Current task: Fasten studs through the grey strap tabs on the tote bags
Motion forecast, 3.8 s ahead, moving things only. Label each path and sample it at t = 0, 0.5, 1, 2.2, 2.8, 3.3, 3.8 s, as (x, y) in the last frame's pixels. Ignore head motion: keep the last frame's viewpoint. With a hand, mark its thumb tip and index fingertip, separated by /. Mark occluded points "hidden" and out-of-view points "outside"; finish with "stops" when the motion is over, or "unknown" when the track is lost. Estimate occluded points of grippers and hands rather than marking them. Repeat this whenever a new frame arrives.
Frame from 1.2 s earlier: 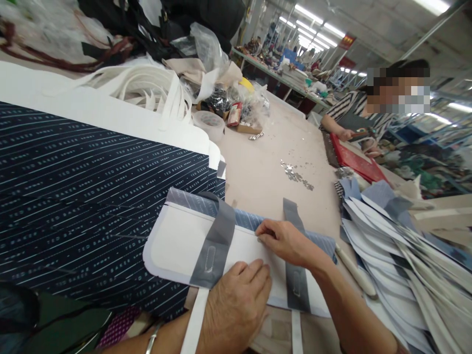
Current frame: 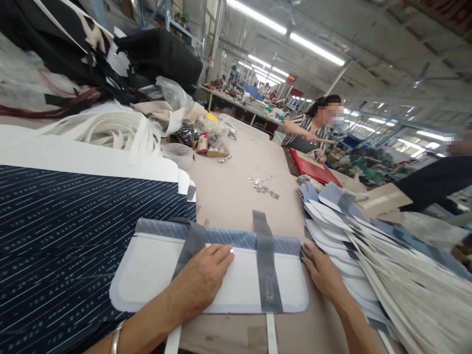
white and navy tote bag panel with grey tabs: (214, 270) (216, 271) (215, 270) (213, 272) (205, 266) (208, 267) (210, 268)
white-handled hand tool: (308, 259) (309, 243) (254, 248) (239, 242) (228, 231) (226, 232) (224, 233)
right hand: (308, 255)/(305, 244) (331, 239)/(330, 233) (277, 226)/(275, 231) (265, 220)/(258, 225) (218, 220)/(212, 234) unknown

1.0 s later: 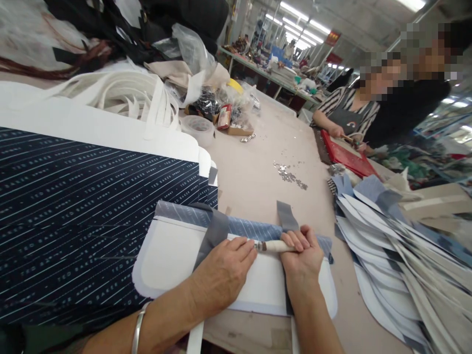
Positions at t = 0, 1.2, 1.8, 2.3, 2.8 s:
white and navy tote bag panel with grey tabs: (236, 264) (235, 265) (225, 255) (228, 258) (231, 260)
white-handled hand tool: (281, 246) (271, 244) (262, 232) (260, 233) (259, 235)
right hand: (311, 225)/(307, 230) (306, 222)/(296, 227) (248, 216)/(237, 229) unknown

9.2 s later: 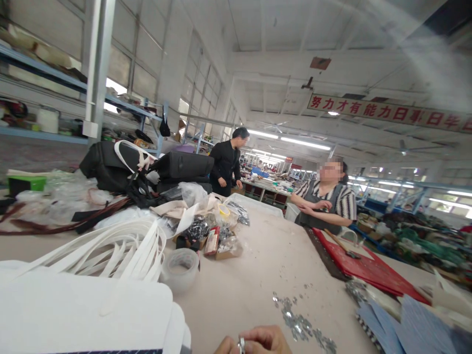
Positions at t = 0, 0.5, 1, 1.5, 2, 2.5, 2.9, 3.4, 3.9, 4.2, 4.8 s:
strip of silver studs: hidden (238, 350) outside outside outside outside outside outside (224, 351) outside outside

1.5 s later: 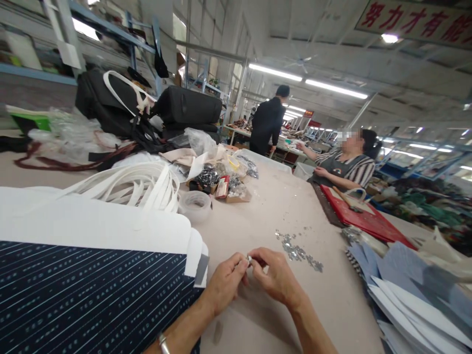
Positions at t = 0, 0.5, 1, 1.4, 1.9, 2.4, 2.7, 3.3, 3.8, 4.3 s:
strip of silver studs: (246, 265) (245, 266) (246, 268) (247, 268) (233, 265) (235, 262) (243, 266) (238, 272) (237, 279) (229, 270)
left hand: (247, 260)/(248, 273) (245, 256)/(247, 273) (248, 259)/(247, 276) (248, 258)/(250, 276) (247, 256)/(244, 266) (241, 253)/(245, 264) (246, 259)/(248, 274) (245, 254)/(249, 269) (245, 254)/(252, 272) (234, 247)/(240, 249)
right hand: (256, 266)/(248, 264) (255, 264)/(246, 265) (255, 267)/(247, 268) (253, 263)/(246, 264) (251, 253)/(250, 251) (247, 250)/(248, 250) (252, 253)/(246, 253) (254, 255)/(254, 258) (250, 262)/(251, 264) (249, 256)/(246, 256)

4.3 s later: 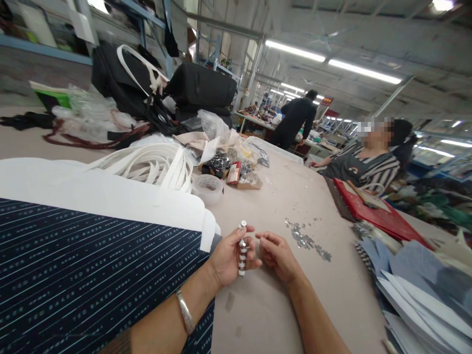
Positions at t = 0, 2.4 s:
strip of silver studs: (243, 250) (201, 305)
white and navy tote bag panel with grey tabs: (100, 226) outside
left hand: (248, 229)/(253, 232) (205, 313)/(204, 329)
right hand: (262, 239)/(258, 239) outside/(292, 349)

